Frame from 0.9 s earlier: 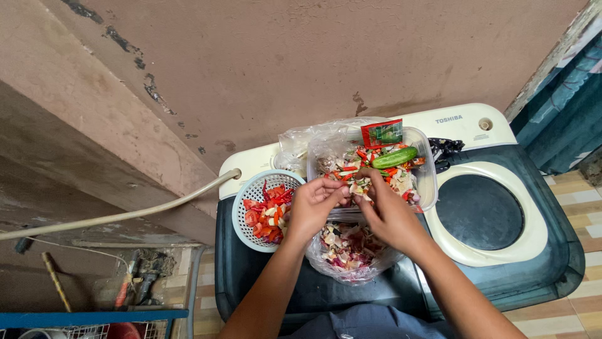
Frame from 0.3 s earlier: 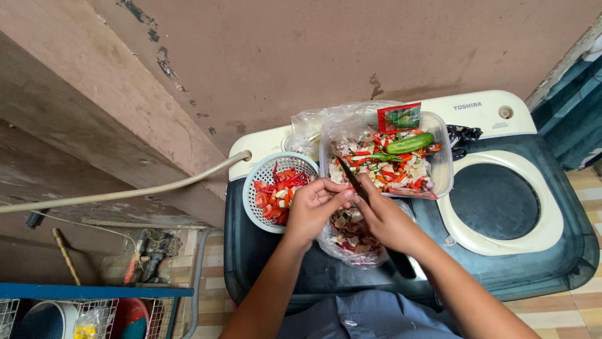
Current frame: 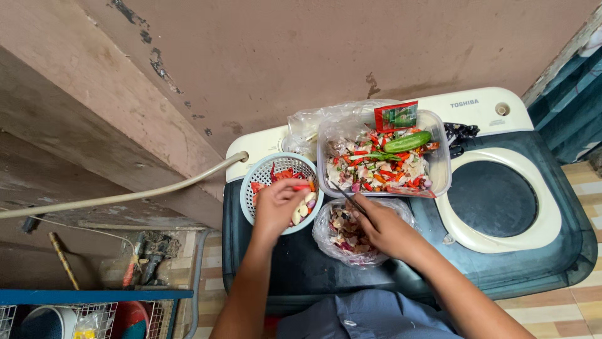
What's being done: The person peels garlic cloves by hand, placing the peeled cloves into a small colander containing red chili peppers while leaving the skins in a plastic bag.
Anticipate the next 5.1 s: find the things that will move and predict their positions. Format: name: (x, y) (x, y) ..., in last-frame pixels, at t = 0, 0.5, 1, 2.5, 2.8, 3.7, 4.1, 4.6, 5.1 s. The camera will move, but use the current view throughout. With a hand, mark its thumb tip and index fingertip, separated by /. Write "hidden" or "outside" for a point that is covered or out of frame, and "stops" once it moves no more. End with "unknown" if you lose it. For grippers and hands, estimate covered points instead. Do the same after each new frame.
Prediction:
black-handled kitchen knife: (375, 231) (444, 187) (449, 194) (380, 223) (383, 214) (441, 190) (441, 188) (405, 192) hidden
small red chili pepper: hidden hidden hidden (352, 197) (322, 187) hidden hidden hidden hidden
small orange-red chili pepper: hidden hidden hidden hidden hidden hidden (391, 177) (379, 173) (330, 194)
left hand: (308, 193)/(309, 184) (316, 187)/(316, 176) (337, 187)/(338, 178) (347, 205)/(349, 198) (319, 195)/(321, 186) (376, 174)/(385, 172) (381, 180)/(382, 173) (379, 177)/(378, 168) (327, 185)/(330, 177)
right hand: (354, 215)/(352, 193) (404, 178)/(408, 177) (397, 180)/(405, 180) (359, 208)/(355, 178) (365, 203)/(362, 174) (418, 183)/(422, 184) (418, 181)/(423, 182) (384, 184)/(386, 171) (349, 192)/(346, 168)

